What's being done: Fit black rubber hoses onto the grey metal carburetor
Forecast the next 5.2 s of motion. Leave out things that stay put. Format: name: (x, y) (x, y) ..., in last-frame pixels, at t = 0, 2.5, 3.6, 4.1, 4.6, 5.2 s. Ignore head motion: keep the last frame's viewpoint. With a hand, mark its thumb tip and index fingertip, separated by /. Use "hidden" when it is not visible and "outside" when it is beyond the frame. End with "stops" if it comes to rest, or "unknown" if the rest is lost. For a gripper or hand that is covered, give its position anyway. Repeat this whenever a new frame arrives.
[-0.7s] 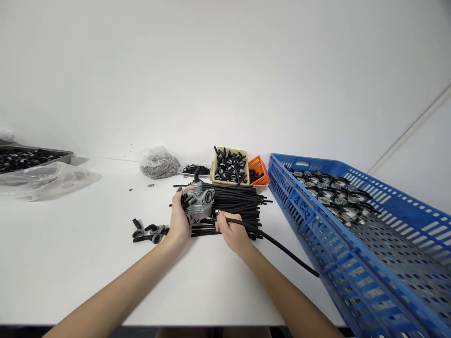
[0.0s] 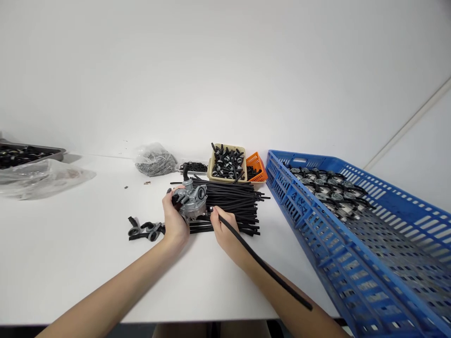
grey metal carburetor: (191, 199) hidden (204, 207) (207, 209) (205, 202) (197, 197)
black rubber hose: (259, 261) (259, 220) (197, 181) (183, 186) (195, 198) (199, 198)
right hand: (213, 210)/(218, 223) (213, 208)/(213, 207) (213, 217)/(213, 186) (215, 220)/(225, 179) (219, 205)/(232, 180) (214, 210)/(215, 213)

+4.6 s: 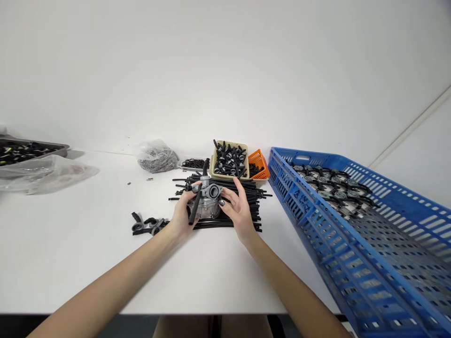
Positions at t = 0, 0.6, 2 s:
grey metal carburetor: (207, 198) (199, 193) (201, 193)
right hand: (221, 201)/(234, 176) (216, 206)/(217, 209) (215, 207)/(217, 207)

